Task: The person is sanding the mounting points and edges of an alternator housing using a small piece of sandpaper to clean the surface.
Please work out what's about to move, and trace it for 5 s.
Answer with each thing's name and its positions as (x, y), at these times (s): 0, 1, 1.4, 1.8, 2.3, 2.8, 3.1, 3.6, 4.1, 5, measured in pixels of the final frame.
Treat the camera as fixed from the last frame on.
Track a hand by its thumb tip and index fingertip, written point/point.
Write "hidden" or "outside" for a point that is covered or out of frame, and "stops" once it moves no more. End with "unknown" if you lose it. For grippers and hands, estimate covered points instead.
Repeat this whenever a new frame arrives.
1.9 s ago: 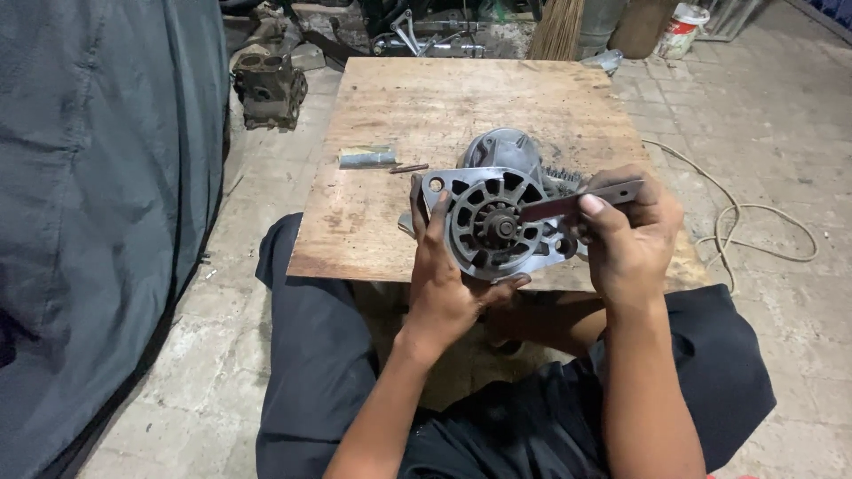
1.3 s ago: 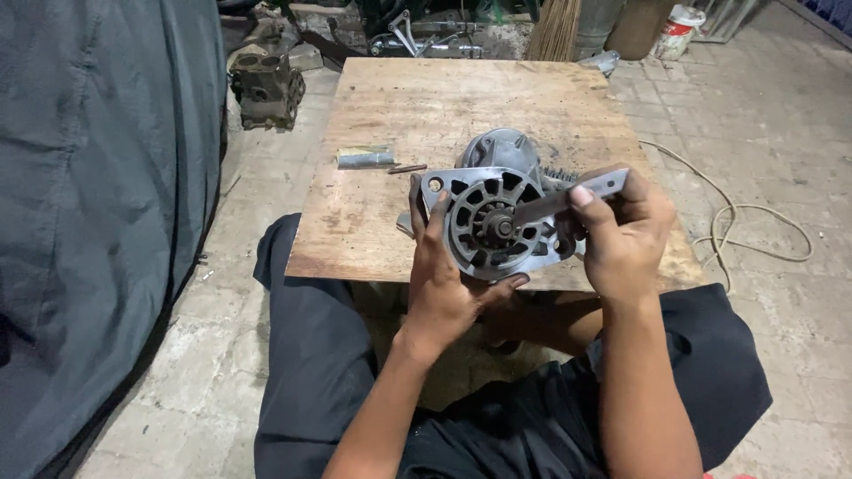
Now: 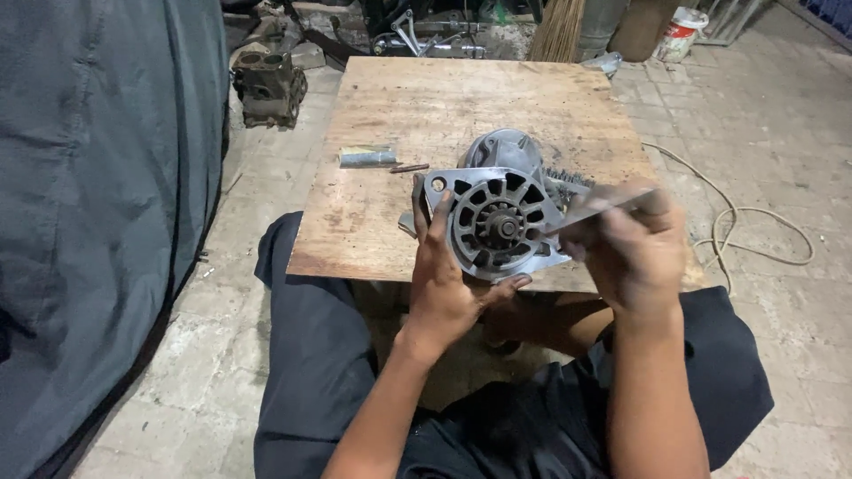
flat metal strip wrapped with sandpaper: (596, 212) (579, 211) (572, 196) (568, 196) (579, 189) (578, 187) (586, 183) (589, 179) (584, 187) (575, 194)
right hand: (613, 214)/(610, 204) (595, 206)/(588, 213) (583, 192)/(581, 199) (577, 192)/(576, 202) (589, 182)/(587, 195) (583, 180)/(582, 191) (598, 180)/(592, 189) (601, 172)/(597, 181) (593, 176)/(592, 191) (573, 185)/(563, 178)

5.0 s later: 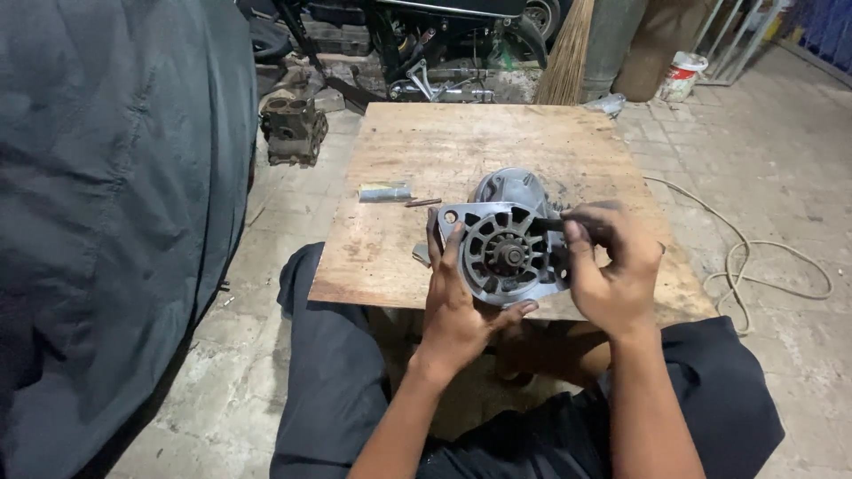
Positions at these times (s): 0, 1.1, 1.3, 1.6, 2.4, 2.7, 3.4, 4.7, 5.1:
right hand: (573, 219)/(564, 213) (544, 215)/(539, 217) (538, 219)/(539, 218) (541, 217)/(538, 214) (545, 216)/(540, 217) (545, 213)/(535, 215) (543, 224)/(548, 211) (542, 217)/(536, 215) (547, 215)/(536, 214)

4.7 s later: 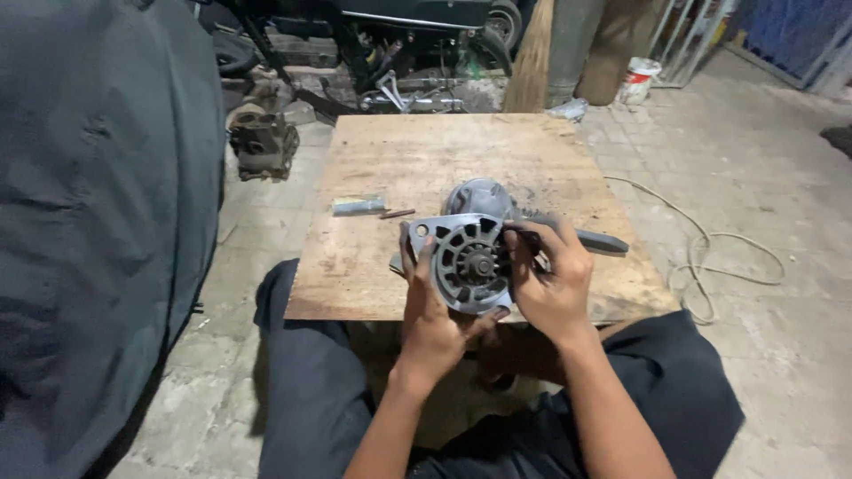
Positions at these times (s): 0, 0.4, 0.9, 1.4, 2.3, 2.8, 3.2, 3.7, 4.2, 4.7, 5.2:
flat metal strip wrapped with sandpaper: (527, 239) (529, 238) (529, 237) (549, 234) (543, 232) (545, 226) (544, 204) (536, 232) (558, 249) (543, 257) (537, 259)
right hand: (508, 229)/(502, 227) (512, 227)/(501, 226) (513, 228)/(503, 225) (537, 229)/(531, 225) (516, 238)/(520, 233) (529, 242)/(527, 240) (543, 215)/(537, 204) (534, 240)/(534, 225) (558, 260)/(554, 242) (544, 258)/(531, 245) (533, 261)/(518, 251)

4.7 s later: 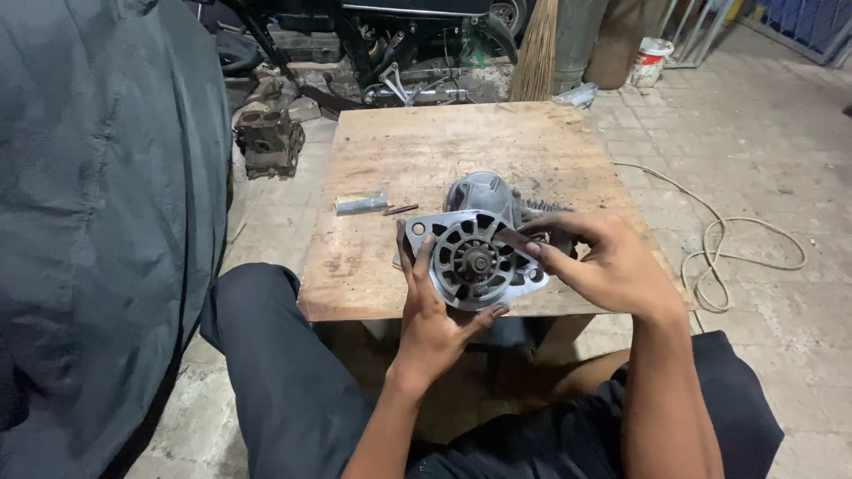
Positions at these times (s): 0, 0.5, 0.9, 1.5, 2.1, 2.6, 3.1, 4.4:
flat metal strip wrapped with sandpaper: (539, 250) (533, 253) (580, 266) hidden hidden hidden (544, 277) (532, 260)
right hand: (540, 252)/(526, 239) (528, 255)/(513, 245) (577, 275)/(542, 258) outside outside (510, 451)/(507, 472) (548, 283)/(519, 246) (528, 264)/(512, 247)

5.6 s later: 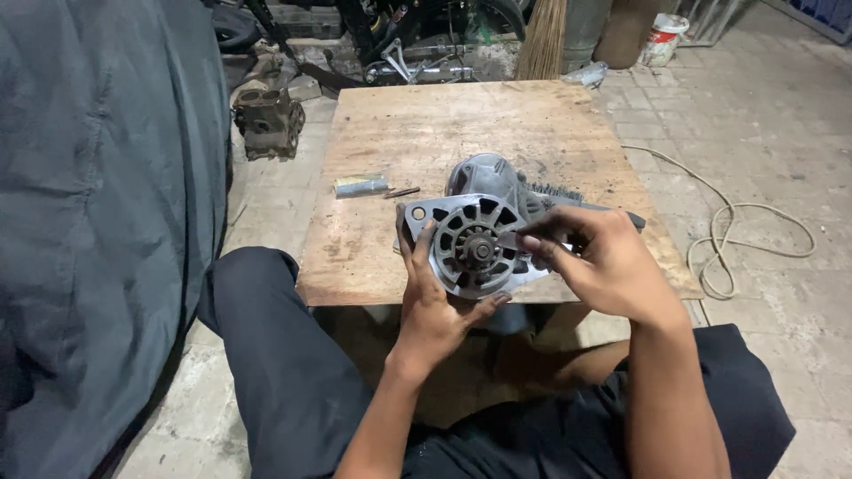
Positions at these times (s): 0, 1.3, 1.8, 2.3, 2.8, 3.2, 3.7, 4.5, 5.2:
flat metal strip wrapped with sandpaper: (535, 243) (544, 251) (529, 255) (528, 256) (548, 253) (573, 205) (554, 238) hidden hidden
right hand: (529, 245)/(525, 250) (525, 250)/(524, 255) (510, 260)/(504, 257) (516, 256)/(505, 256) (549, 259)/(534, 235) (576, 220)/(568, 211) (547, 264)/(549, 256) (540, 257)/(541, 251) (515, 250)/(515, 246)

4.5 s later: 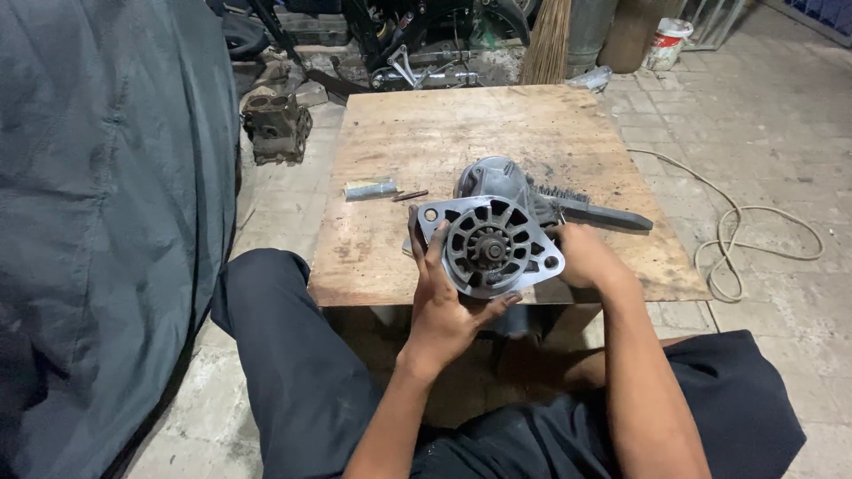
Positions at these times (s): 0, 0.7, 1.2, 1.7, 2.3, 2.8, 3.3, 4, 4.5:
flat metal strip wrapped with sandpaper: hidden hidden hidden hidden hidden (570, 222) (552, 241) (541, 249) (558, 242)
right hand: (548, 259)/(548, 253) (523, 252)/(523, 248) (519, 251)/(520, 246) (518, 251)/(518, 245) (527, 248)/(527, 241) (543, 230)/(548, 219) (530, 239)/(539, 226) (525, 242)/(533, 241) (547, 236)/(549, 235)

